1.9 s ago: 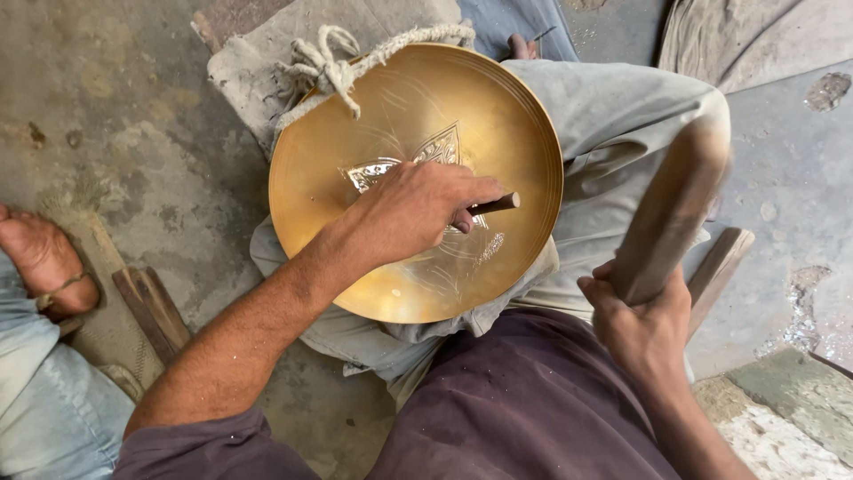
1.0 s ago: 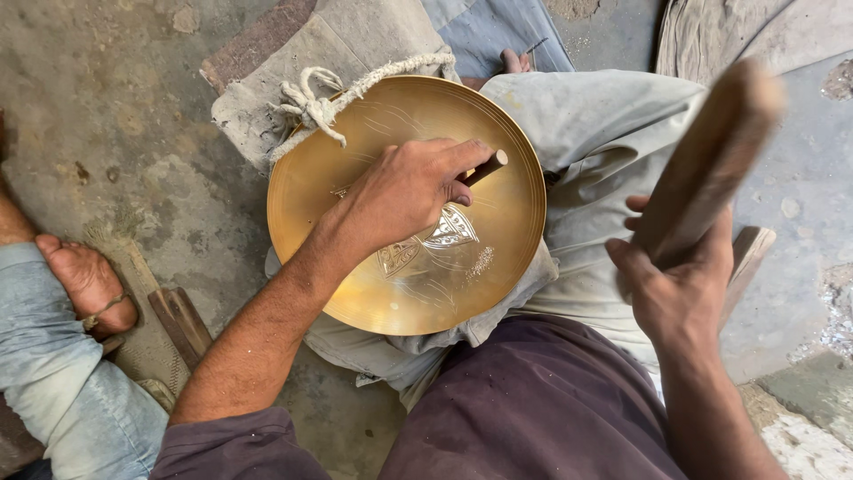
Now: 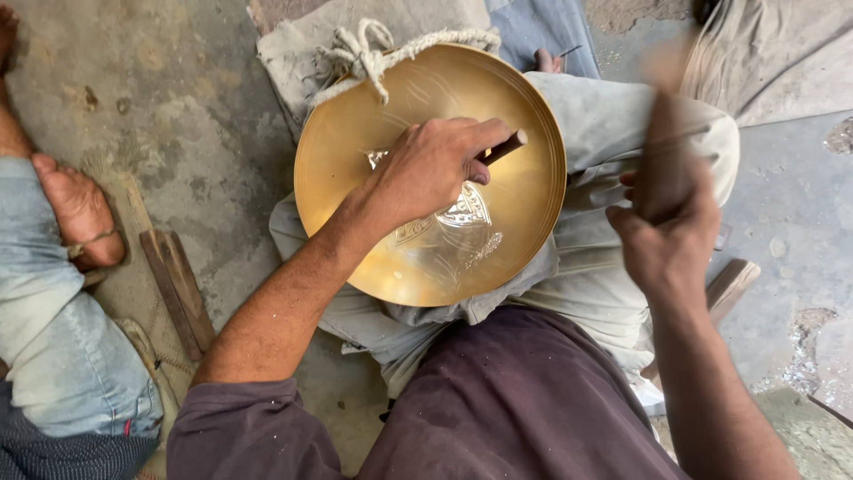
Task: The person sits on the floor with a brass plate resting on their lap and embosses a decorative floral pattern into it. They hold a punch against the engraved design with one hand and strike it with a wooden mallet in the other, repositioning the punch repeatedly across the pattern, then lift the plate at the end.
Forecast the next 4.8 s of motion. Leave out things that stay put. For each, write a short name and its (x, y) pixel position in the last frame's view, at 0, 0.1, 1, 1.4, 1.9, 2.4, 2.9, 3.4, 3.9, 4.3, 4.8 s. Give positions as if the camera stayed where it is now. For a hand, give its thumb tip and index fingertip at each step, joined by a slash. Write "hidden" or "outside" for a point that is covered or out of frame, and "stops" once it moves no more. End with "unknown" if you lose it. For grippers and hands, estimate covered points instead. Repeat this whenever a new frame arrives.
small engraving punch: (500, 149) (499, 150) (489, 150) (487, 150) (479, 153) (467, 156) (456, 159) (444, 167) (434, 174) (315, 261) (331, 299)
wooden mallet stick: (665, 147) (660, 144) (654, 135) (613, 156) (614, 152) (605, 135) (628, 97) (612, 86) (580, 95) (699, 168) (691, 221)
left hand: (488, 169)/(502, 138) (488, 169)/(498, 140) (486, 169)/(490, 139) (478, 169)/(482, 144) (477, 175)/(476, 147) (469, 180)/(465, 150) (460, 181)/(458, 150) (457, 184)/(439, 161) (449, 187)/(434, 168) (344, 257)/(331, 256) (353, 299)/(334, 283)
right hand: (622, 208)/(655, 153) (624, 204)/(664, 153) (629, 188)/(654, 139) (622, 187)/(661, 129) (619, 176)/(648, 129) (609, 167)/(629, 115) (619, 145)/(629, 95) (600, 133)/(611, 80) (598, 130)/(583, 81) (646, 201)/(689, 177) (652, 212)/(669, 203)

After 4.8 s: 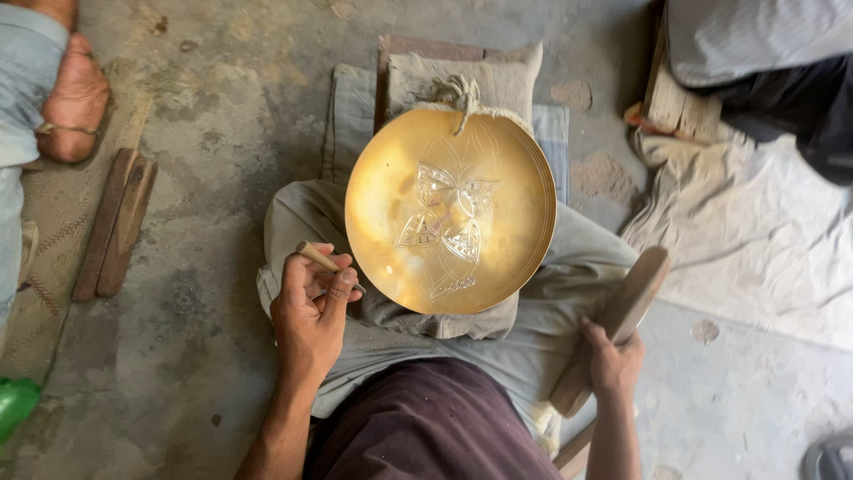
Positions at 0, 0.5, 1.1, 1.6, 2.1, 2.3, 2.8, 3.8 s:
small engraving punch: (327, 263) (368, 253) (396, 203) (398, 204) (400, 205) (401, 205) (409, 204) (420, 199)
wooden mallet stick: (610, 331) (610, 335) (638, 182) (471, 117) (478, 108) (482, 108) (489, 114) (510, 132)
left hand: (349, 271)/(334, 252) (391, 255)/(378, 250) (417, 195)/(403, 197) (416, 210)/(412, 211) (419, 201)/(410, 201) (419, 198)/(412, 198) (429, 199)/(417, 201) (438, 196)/(420, 196)
right hand: (586, 313)/(597, 314) (586, 319)/(596, 318) (587, 235)/(625, 197) (432, 104)/(431, 100) (447, 93)/(444, 95) (455, 92)/(451, 96) (481, 100)/(475, 105) (535, 116)/(520, 110)

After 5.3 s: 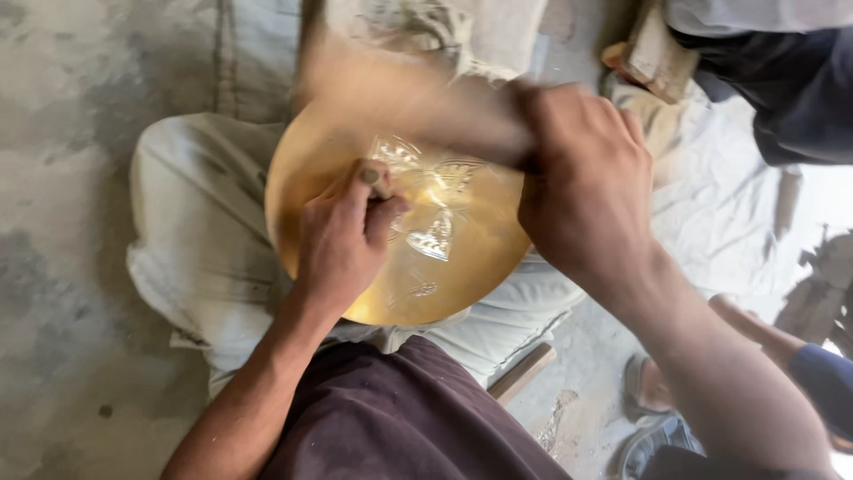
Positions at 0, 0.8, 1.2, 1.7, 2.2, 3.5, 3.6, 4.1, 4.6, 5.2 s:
small engraving punch: (378, 185) (398, 183) (404, 185) (414, 190) hidden (398, 151) (398, 151) (391, 162) (382, 178) (374, 183)
wooden mallet stick: (486, 123) (561, 146) (551, 141) (552, 153) (565, 186) (543, 120) (553, 111) (548, 122) (535, 124) (508, 117)
left hand: (410, 197)/(388, 185) (426, 198)/(402, 189) (429, 199)/(405, 187) (426, 201)/(408, 193) (431, 192)/(413, 189) (417, 171)/(396, 149) (417, 170)/(394, 150) (411, 175)/(388, 163) (406, 183)/(382, 181) (404, 191)/(383, 193)
right hand: (548, 147)/(516, 93) (593, 133)/(585, 102) (592, 131)/(559, 105) (582, 148)/(576, 126) (602, 188)/(580, 163) (580, 133)/(556, 98) (581, 135)/(562, 87) (578, 122)/(560, 74) (567, 111)/(532, 82) (566, 125)/(541, 81)

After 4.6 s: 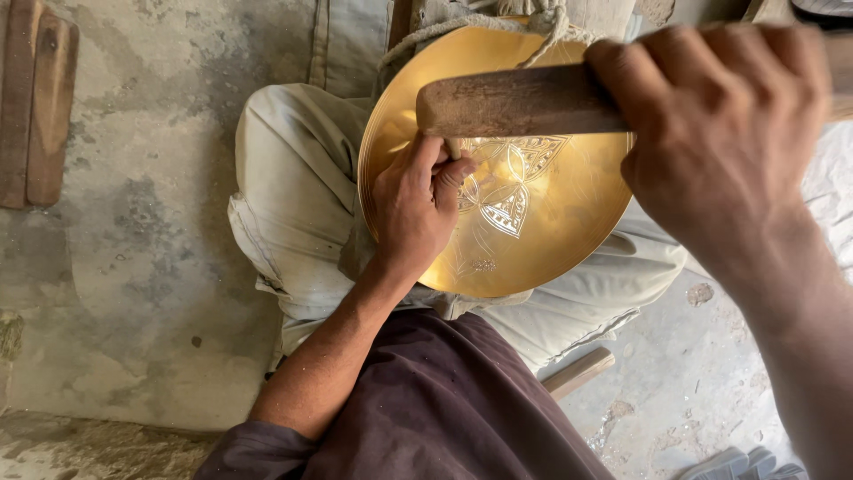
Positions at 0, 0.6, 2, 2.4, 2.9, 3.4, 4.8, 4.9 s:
small engraving punch: (452, 148) (444, 152) (440, 177) (394, 187) (332, 200) (265, 215) (561, 205) (564, 208)
wooden mallet stick: (620, 93) (590, 85) (591, 78) (579, 129) (601, 158) (669, 269) (644, 308) (667, 295)
left hand: (475, 153)/(452, 150) (472, 162)/(452, 163) (472, 183)/(456, 175) (473, 185)/(457, 176) (473, 194)/(455, 179) (299, 212)/(275, 208) (558, 236)/(570, 197) (558, 239)/(567, 203)
right hand: (659, 80)/(622, 45) (656, 95)/(632, 44) (620, 114)/(611, 85) (612, 117)/(608, 94) (626, 134)/(633, 114) (623, 282)/(650, 279) (599, 325)/(627, 313) (616, 324)/(648, 307)

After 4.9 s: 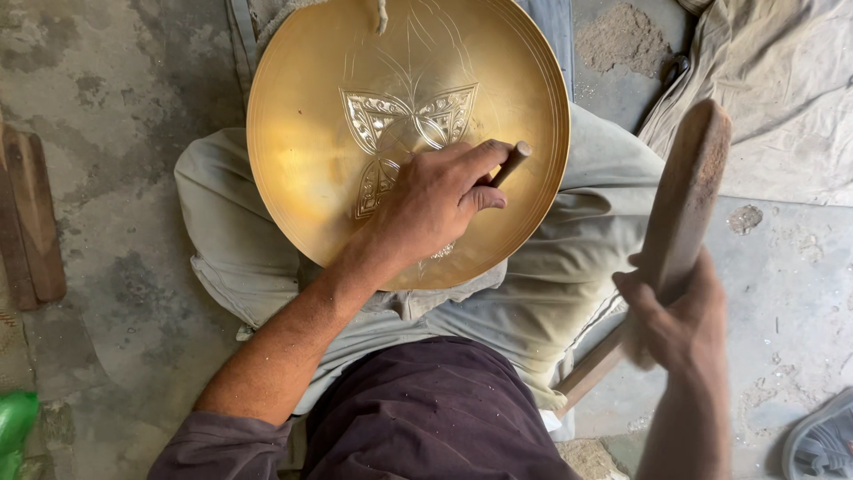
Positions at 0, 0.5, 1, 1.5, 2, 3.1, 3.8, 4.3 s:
small engraving punch: (508, 167) (519, 182) (505, 176) (488, 175) (479, 180) (497, 202) (511, 223) (458, 199)
wooden mallet stick: (676, 231) (697, 163) (717, 148) (690, 146) (676, 152) (634, 225) (621, 268) (641, 178)
left hand: (511, 202)/(509, 159) (506, 205)/(518, 173) (504, 204)/(500, 175) (498, 208)/(487, 171) (492, 210)/(475, 178) (487, 227)/(492, 203) (502, 233)/(518, 210) (472, 219)/(455, 195)
right hand: (624, 279)/(660, 251) (691, 187)/(702, 168) (673, 205)/(708, 163) (667, 188)/(689, 142) (664, 183)/(694, 133) (666, 249)/(688, 217) (640, 284)/(658, 262) (648, 221)/(677, 187)

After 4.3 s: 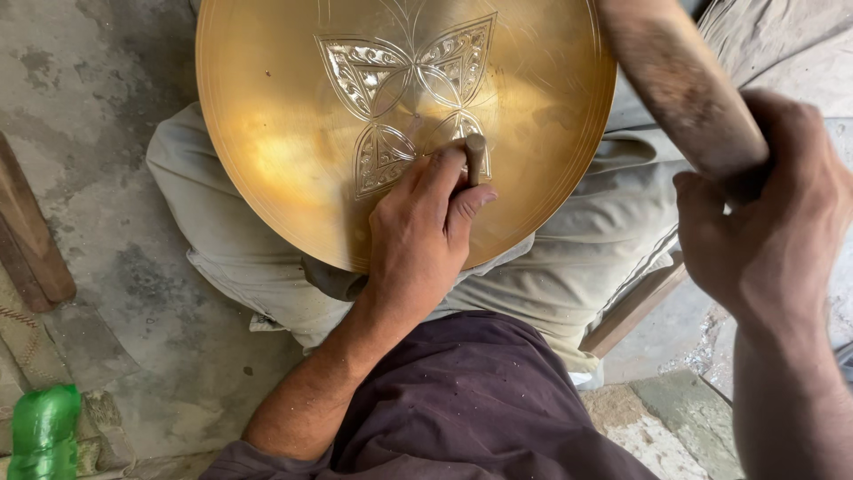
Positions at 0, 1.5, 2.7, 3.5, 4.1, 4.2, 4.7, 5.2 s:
small engraving punch: (475, 163) (512, 183) (488, 168) (475, 178) (511, 192) (514, 194) (515, 200) (500, 200)
wooden mallet stick: (700, 113) (675, 204) (718, 199) (657, 134) (697, 224) (669, 204) (699, 220) (710, 185)
left hand: (493, 186)/(471, 158) (502, 205)/(509, 181) (502, 201)/(503, 163) (488, 213)/(472, 172) (502, 227)/(507, 195) (504, 229)/(506, 194) (502, 233)/(503, 202) (492, 238)/(496, 202)
right hand: (707, 168)/(749, 122) (702, 225)/(722, 183) (649, 256)/(704, 226) (691, 159)/(703, 103) (679, 252)/(732, 209) (673, 255)/(710, 210) (663, 288)/(718, 240) (649, 289)/(711, 250)

